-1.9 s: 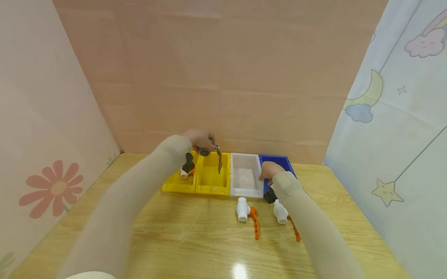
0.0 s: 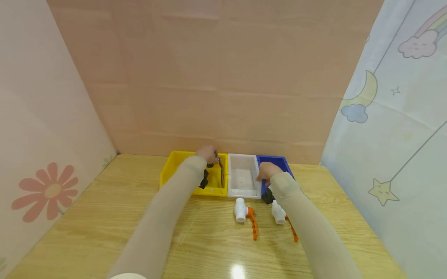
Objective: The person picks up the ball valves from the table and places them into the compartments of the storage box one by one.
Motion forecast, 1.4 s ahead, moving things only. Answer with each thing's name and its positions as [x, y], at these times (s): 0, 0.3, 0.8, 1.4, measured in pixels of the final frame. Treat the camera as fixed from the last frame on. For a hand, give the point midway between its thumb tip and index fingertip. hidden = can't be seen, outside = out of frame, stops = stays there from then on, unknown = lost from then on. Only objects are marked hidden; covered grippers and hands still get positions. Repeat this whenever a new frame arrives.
metal ball valve with dark handle: [214, 160] [215, 161] [216, 165] [215, 169]

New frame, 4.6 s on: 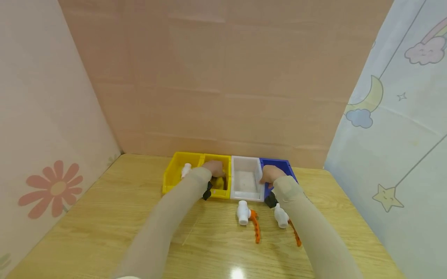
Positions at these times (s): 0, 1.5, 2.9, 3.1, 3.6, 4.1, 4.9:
left hand: [226, 175] [197, 181] [200, 186] stops
right hand: [265, 185] [265, 185] [265, 186] [266, 185] [263, 178] [252, 210] [246, 218]

